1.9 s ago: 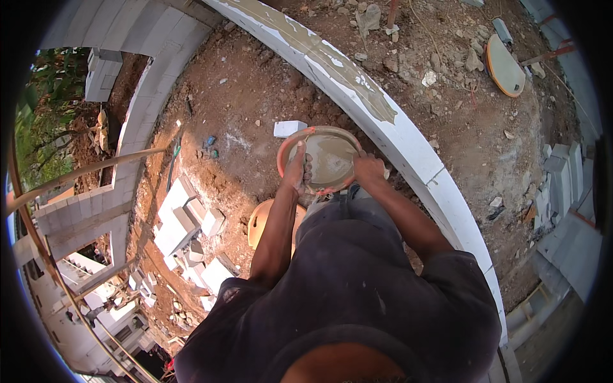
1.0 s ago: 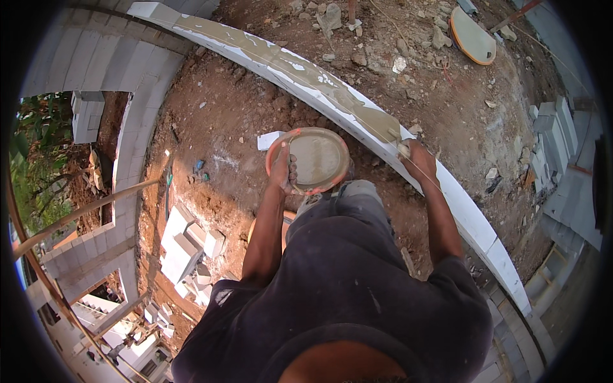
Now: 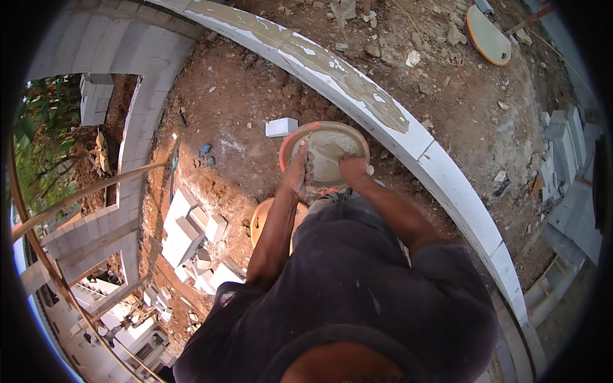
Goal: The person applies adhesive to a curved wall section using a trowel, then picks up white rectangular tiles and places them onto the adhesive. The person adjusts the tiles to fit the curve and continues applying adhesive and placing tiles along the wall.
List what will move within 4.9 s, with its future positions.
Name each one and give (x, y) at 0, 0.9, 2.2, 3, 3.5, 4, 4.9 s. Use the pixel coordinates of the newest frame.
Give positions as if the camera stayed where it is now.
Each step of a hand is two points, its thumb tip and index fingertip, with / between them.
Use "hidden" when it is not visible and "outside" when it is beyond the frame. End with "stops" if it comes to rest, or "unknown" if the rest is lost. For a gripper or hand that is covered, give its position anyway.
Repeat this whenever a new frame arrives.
orange mortar bucket: (324, 156) (311, 168) (335, 185) (365, 191) (381, 201) (387, 200) (383, 204)
trowel: (339, 156) (430, 147) (375, 159) (435, 150) (363, 176) (410, 173) (443, 159)
left hand: (301, 140)/(309, 154) (284, 149)/(292, 167) (315, 172)/(324, 188) (351, 178)/(352, 176) (370, 191)/(377, 205) (381, 191)/(381, 191) (376, 194)/(377, 198)
right hand: (344, 167)/(344, 161) (438, 182)/(445, 172) (393, 203)/(396, 191) (460, 194)/(463, 188) (398, 211)/(397, 204) (447, 228)/(452, 215) (474, 208)/(476, 204)

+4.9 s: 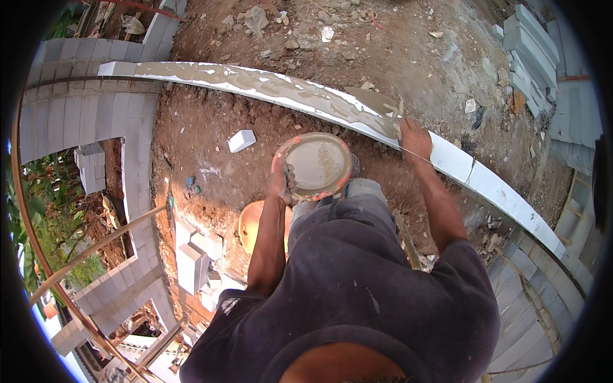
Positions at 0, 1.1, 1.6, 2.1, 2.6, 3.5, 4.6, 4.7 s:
orange mortar bucket: (312, 167) (256, 173) (224, 184) (223, 168) (207, 165) stops
trowel: (382, 107) (285, 159) (203, 160) stops
small white block offcut: (214, 247) (214, 247) (214, 247) (214, 247) (214, 247) (215, 231) (219, 205) (219, 205)
large white rectangular block: (192, 267) (192, 267) (192, 267) (192, 267) (192, 267) (192, 267) (199, 250) (198, 249)
left hand: (281, 154)/(289, 159) (216, 174)/(231, 178) (189, 185)/(198, 186) (198, 176)/(208, 172) (204, 206)/(211, 206) (215, 236)/(221, 242) (199, 265)/(208, 260) (201, 263)/(210, 258)
right hand: (402, 131)/(403, 126) (244, 170)/(239, 159) (278, 120)/(282, 118) (228, 105)/(230, 105) (184, 185)/(185, 184) (210, 219)/(220, 217) (183, 250)/(185, 244) (184, 248)/(185, 241)

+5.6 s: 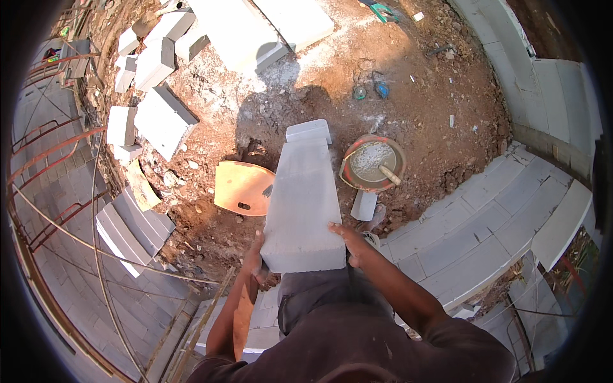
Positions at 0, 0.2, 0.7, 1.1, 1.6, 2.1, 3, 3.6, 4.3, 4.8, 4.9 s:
trowel: (386, 172) (386, 172) (379, 169) (385, 179) (406, 165) (326, 123) (391, 186) (384, 152) stops
large white rectangular block: (304, 206) (297, 200) (283, 173) (285, 166) (290, 161) (278, 173) (286, 142) (264, 136) (291, 153) (540, 357) (525, 373)
left hand: (258, 232)/(274, 231) (239, 217)/(244, 211) (220, 174)/(204, 159) (217, 157)/(207, 143) (214, 131)/(230, 117) (196, 141)/(218, 114) (181, 134)/(198, 117) (229, 140)/(237, 132) (251, 151)/(271, 147) (549, 303)/(548, 283) (549, 325)/(546, 310)
right hand: (329, 224)/(323, 228) (325, 207)/(322, 210) (383, 177)/(385, 170) (391, 205)/(398, 196) (434, 237)/(443, 214) (385, 202)/(377, 176) (391, 227)/(401, 214) (324, 164)/(329, 120) (342, 279)/(389, 221) (487, 382)/(519, 365) outside/(513, 380)

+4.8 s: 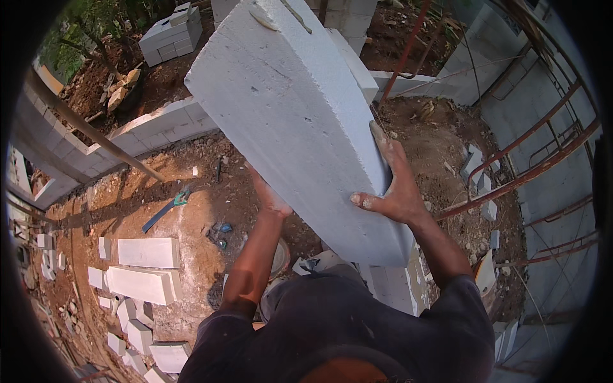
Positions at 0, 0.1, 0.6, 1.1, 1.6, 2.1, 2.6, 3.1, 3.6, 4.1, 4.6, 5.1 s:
large white rectangular block: (302, 129) (362, 122) (442, 155) (411, 160) (390, 153) (390, 148) (388, 152) (387, 151) (387, 153) (397, 147) (403, 152) (407, 138)
left hand: (246, 163)/(276, 143) (301, 124)/(332, 114) (397, 150)/(404, 158) (216, 306)/(222, 310) (257, 310)/(260, 312) (261, 315)/(261, 316) (256, 300)/(257, 300) (257, 295)/(257, 297) (260, 292)/(260, 295) (344, 176)/(335, 172) (391, 152)/(369, 146) (375, 144)/(359, 148)
right hand: (354, 204)/(373, 136) (408, 174)/(432, 116) (460, 161)/(466, 133) (421, 168)/(425, 144) (395, 152)/(399, 129) (390, 150)/(397, 126) (389, 148)/(397, 125) (387, 148)/(396, 125) (387, 150)/(396, 126) (419, 176)/(428, 170) (434, 182)/(446, 172) (379, 163)/(391, 146)

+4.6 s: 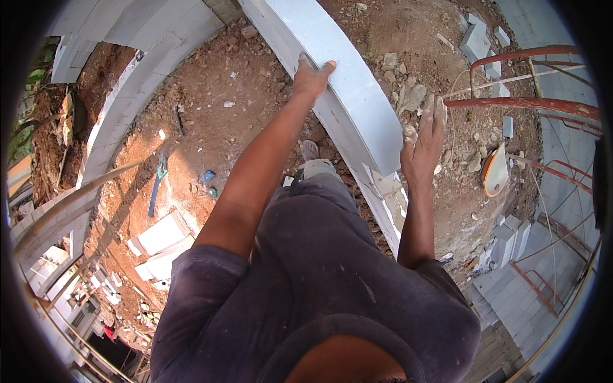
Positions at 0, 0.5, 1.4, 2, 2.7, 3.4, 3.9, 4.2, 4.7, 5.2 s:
large white rectangular block: (340, 77) (335, 61) (345, 75) (332, 64) (307, 64) (320, 94) (256, 113) hidden hidden hidden
large white rectangular block: (170, 260) (170, 260) (170, 260) (170, 260) (170, 260) (170, 260) (170, 260) (170, 260) (170, 260) (195, 260)
left hand: (334, 65)/(302, 60) (301, 63)/(289, 67) (352, 91)/(350, 56) (355, 95)/(354, 59) (360, 94)/(309, 67) (238, 234)/(237, 234) (273, 273)/(276, 272) (274, 274)/(280, 269) (200, 271)/(206, 266) (196, 267)/(201, 263)
right hand: (399, 125)/(424, 101) (309, 98)/(324, 64) (418, 220)/(415, 208) (355, 174)/(350, 170) outside (360, 76)/(375, 47) (259, 215)/(254, 206) (260, 247)/(257, 240) (181, 243)/(179, 232) (189, 240)/(187, 235)

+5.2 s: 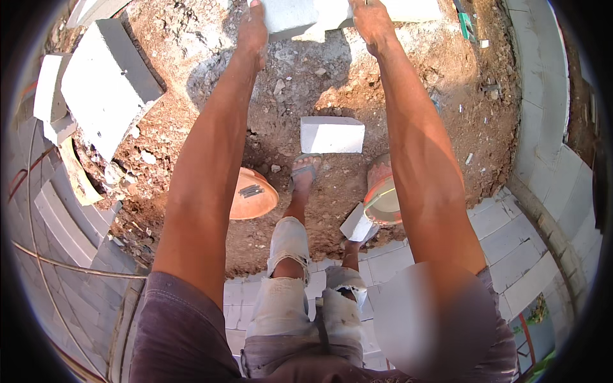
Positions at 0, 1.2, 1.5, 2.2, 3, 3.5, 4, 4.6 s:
trowel: (416, 187) (416, 187) (416, 187) (402, 195) (461, 285) (477, 349) (460, 354) (472, 338)
large white rectangular block: (305, 14) (358, 349) outside (377, 253) outside outside outside (419, 381)
left hand: (263, 1)/(260, 9) (285, 324)/(293, 303) (335, 358)/(294, 301) outside/(247, 355) (353, 350)/(327, 270) outside/(327, 304) outside/(229, 179) (158, 343)/(218, 153)
right hand: (354, 9)/(360, 5) (386, 319)/(373, 294) (444, 288)/(404, 270) (410, 192)/(414, 184) (452, 321)/(456, 306) (472, 362)/(497, 345) (459, 365)/(486, 354) (462, 347)/(491, 334)

